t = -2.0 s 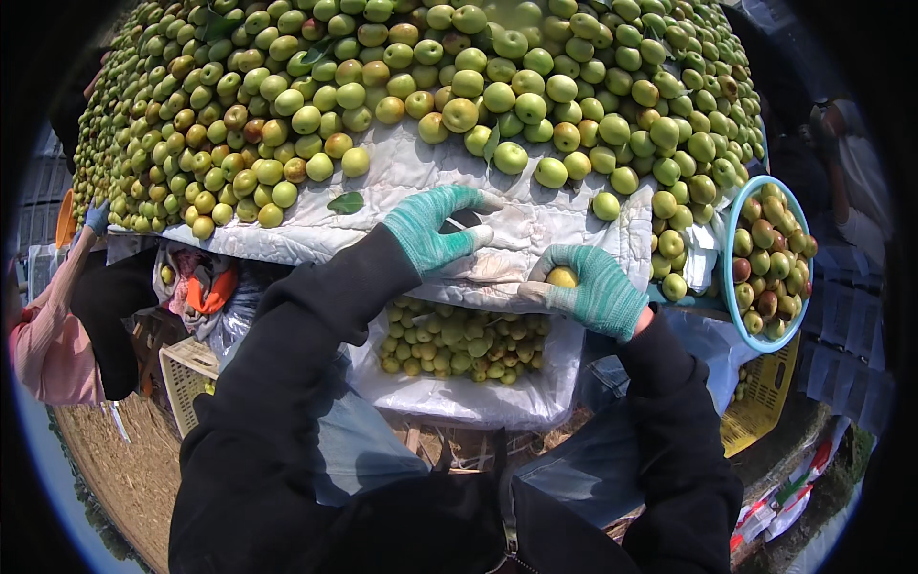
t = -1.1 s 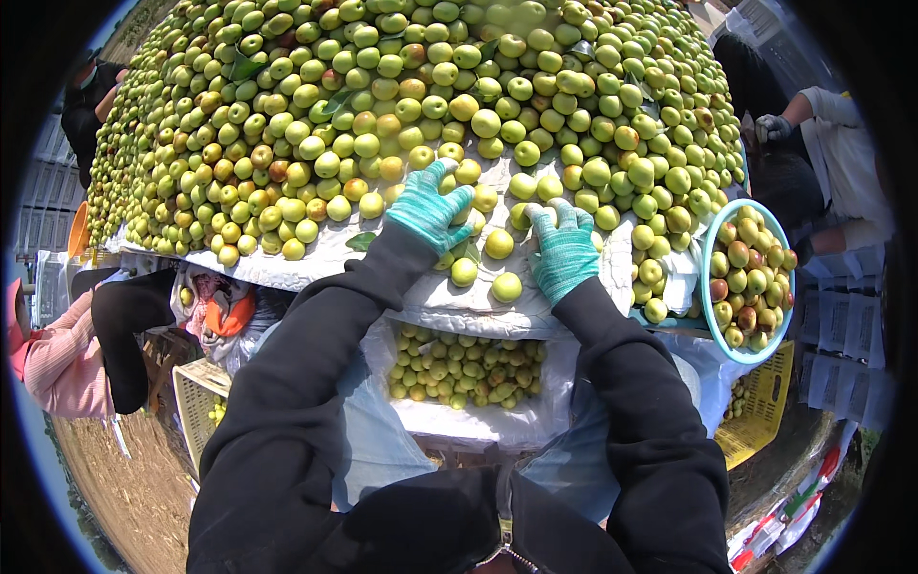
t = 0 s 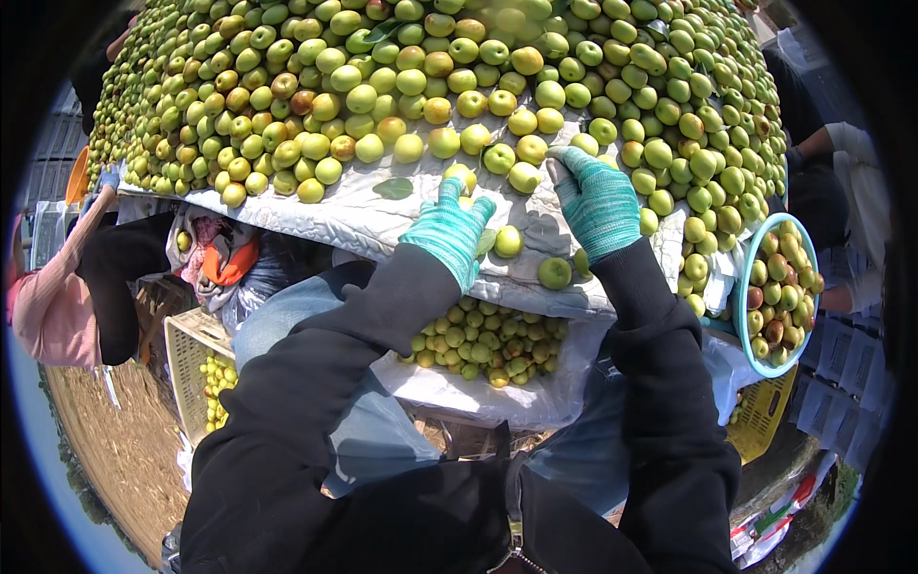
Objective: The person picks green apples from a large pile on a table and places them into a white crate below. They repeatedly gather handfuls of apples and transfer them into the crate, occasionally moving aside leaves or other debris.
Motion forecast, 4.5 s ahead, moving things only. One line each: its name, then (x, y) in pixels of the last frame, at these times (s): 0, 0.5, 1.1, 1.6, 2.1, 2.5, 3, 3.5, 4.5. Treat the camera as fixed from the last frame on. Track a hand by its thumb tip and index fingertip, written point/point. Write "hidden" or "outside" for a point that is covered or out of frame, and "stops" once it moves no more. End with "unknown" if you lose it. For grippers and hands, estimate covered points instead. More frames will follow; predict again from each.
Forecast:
handful of green apples: (465, 201) (465, 181) (450, 294) hidden hidden hidden hidden hidden hidden
handful of green apples: hidden (516, 170) (512, 269) (555, 268) (517, 284) (516, 303) hidden hidden hidden
pair of green apples: hidden hidden (470, 183) (470, 183) (475, 213) (457, 327) hidden hidden hidden
handful of green apples: hidden hidden hidden hidden hidden hidden (480, 146) (488, 187) hidden
handful of green apples: hidden hidden (593, 181) (593, 181) (593, 181) (593, 181) (592, 180) (563, 205) hidden
left hand: (470, 260)/(478, 207) (469, 212)/(462, 163) (471, 263)/(486, 274) (294, 258)/(280, 221) (466, 235)/(480, 198) (495, 313)/(492, 311) (484, 179)/(476, 129) (503, 151)/(510, 169) (327, 265)/(336, 251)
right hand: (553, 169)/(553, 159) (498, 187)/(508, 151) (497, 299)/(491, 243) (562, 279)/(577, 238) (508, 298)/(509, 267) (506, 329)/(503, 275) (601, 173)/(609, 153) (555, 227)/(559, 190) (608, 216)/(638, 179)

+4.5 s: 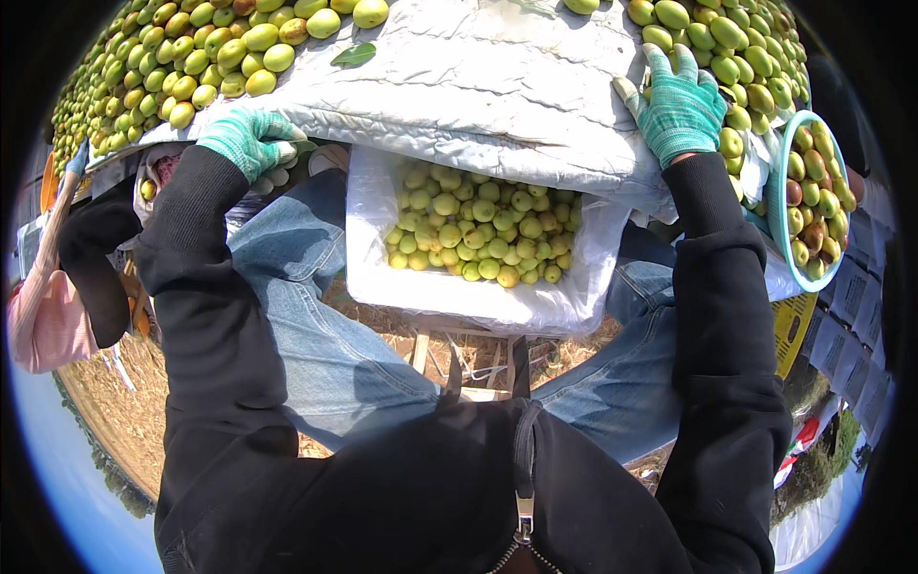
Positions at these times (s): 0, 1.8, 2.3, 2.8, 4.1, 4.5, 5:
handful of yellow-green apples: hidden hidden (585, 35) (543, 73) (471, 67) (487, 72) (489, 127)
right hand: (621, 84)/(652, 46) (528, 212)/(526, 197) (834, 404)/(845, 409) (671, 70)/(676, 33) (576, 160)/(557, 135) unknown

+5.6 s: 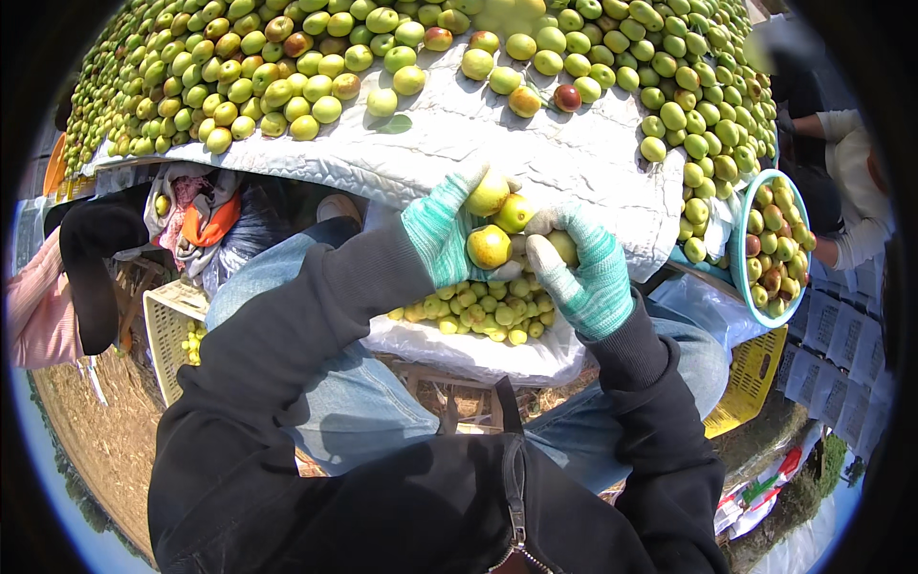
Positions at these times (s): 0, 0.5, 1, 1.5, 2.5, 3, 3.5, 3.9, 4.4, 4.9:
dark red apple: (567, 98) (567, 98) (576, 122) (571, 150) (554, 240) (529, 273) hidden hidden hidden hidden
handful of yellow-green apples: (496, 218) (476, 276) hidden hidden hidden hidden hidden hidden hidden hidden
handful of yellow-green apples: (503, 82) (503, 82) (511, 116) (492, 58) (501, 237) (476, 269) hidden hidden hidden hidden
handful of green apples: hidden hidden hidden hidden hidden hidden (408, 75) (560, 167) (574, 195) (591, 188)
handful of green apples: hidden hidden hidden hidden hidden hidden hidden hidden (452, 28) (505, 87)
left hand: (470, 172)/(513, 187) (493, 238)/(503, 223) (525, 148)/(513, 110) (496, 78)/(496, 44) (513, 203)/(528, 204) (493, 230)/(488, 255) (426, 91)/(407, 55) (545, 136)/(525, 90) (492, 47)/(450, 3) (505, 108)/(516, 71)
right hand: (531, 245)/(530, 227) (515, 272)/(515, 240) (559, 126)/(579, 115) (520, 85)/(511, 51) (520, 277)/(524, 196) (512, 299)/(504, 251) (508, 300)/(515, 278) (608, 138)/(559, 134) (611, 148)/(565, 152) (610, 143)/(578, 155)

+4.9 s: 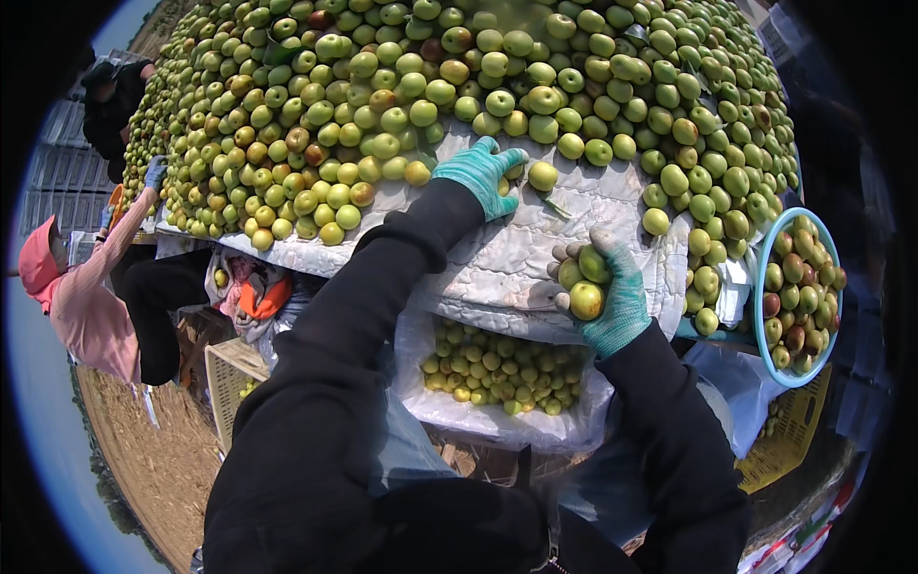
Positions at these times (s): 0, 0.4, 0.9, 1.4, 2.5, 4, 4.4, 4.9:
handful of green apples: (584, 278) (554, 213) (556, 369) hidden hidden hidden hidden hidden
handful of green apples: (508, 175) (455, 233) (450, 343) hidden hidden hidden hidden hidden
handful of yellow-green apples: hidden hidden hidden hidden hidden (502, 218) (505, 249) (487, 340)
handful of green apples: hidden hidden hidden hidden hidden (566, 241) (593, 253) (574, 361)
left hand: (510, 197)/(517, 156) (454, 195)/(488, 193) (469, 314)/(489, 332) (426, 271)/(444, 274) (596, 140)/(589, 111) (505, 212)/(516, 182) (511, 268)/(513, 231) (469, 291)/(516, 312)
right hand: (600, 230)/(571, 246) (544, 229)/(550, 184) (547, 352)/(527, 342) (591, 362)/(597, 327) (565, 343)/(579, 330) (579, 269)/(561, 226) (582, 275)/(582, 234) (592, 334)/(548, 324)

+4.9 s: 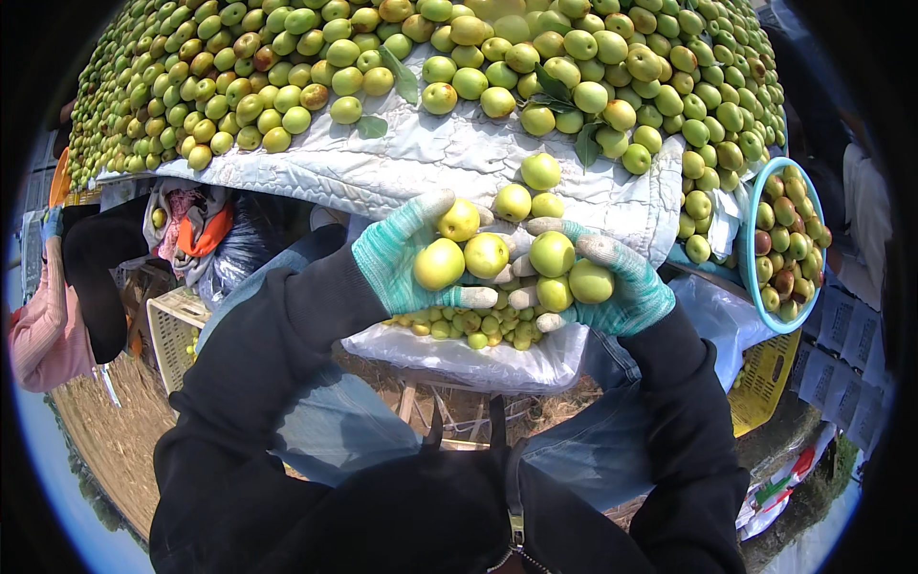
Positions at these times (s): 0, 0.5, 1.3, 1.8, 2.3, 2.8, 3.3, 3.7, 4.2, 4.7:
handful of yellow-green apples: (460, 247) (456, 267) (444, 287) (473, 275) hidden hidden hidden hidden hidden hidden
handful of green apples: (567, 273) (526, 294) (535, 306) (520, 314) (832, 413) hidden hidden hidden hidden hidden
trio of green apples: (534, 194) (534, 194) (534, 194) (534, 194) (540, 179) (548, 185) (475, 270) hidden hidden hidden
left hand: (441, 184)/(495, 215) (448, 209)/(494, 228) (442, 244)/(486, 248) (473, 242)/(496, 236) (530, 220)/(555, 175) (535, 220)/(556, 182) (457, 310)/(482, 276) (585, 277)/(615, 252) (573, 190)/(573, 152) (620, 222)/(652, 155)
right hand: (591, 239)/(533, 232) (491, 313)/(494, 256) (492, 329)/(507, 287) (476, 321)/(493, 253) (826, 393)/(838, 404) (728, 245)/(738, 222) (669, 256)/(668, 240) (673, 244)/(697, 209) (677, 211)/(697, 192) (629, 222)/(668, 187)

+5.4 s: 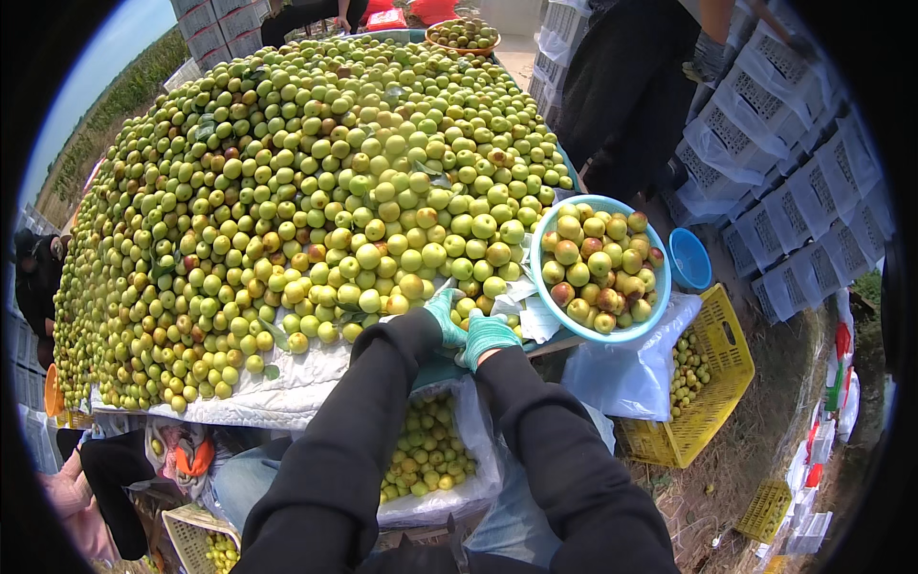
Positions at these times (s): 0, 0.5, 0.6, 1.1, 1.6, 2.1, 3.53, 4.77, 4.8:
double handful of green apples: (472, 311) (455, 330) (434, 349) (350, 448) (345, 456) (322, 416) hidden hidden hidden
left hand: (473, 344)/(458, 292) (450, 365)/(460, 304) (432, 380)/(433, 313) (334, 432)/(347, 402) (325, 430)/(341, 422) (340, 432)/(325, 398) (324, 361)/(305, 324) (329, 384)/(328, 353) (329, 385)/(327, 349)
right hand: (458, 359)/(477, 319) (444, 371)/(464, 317) (432, 394)/(442, 329) (377, 464)/(363, 415) (358, 429)/(353, 430) (358, 436)/(348, 413) (703, 344)/(716, 323) (391, 249)/(380, 232) (390, 250)/(380, 232)

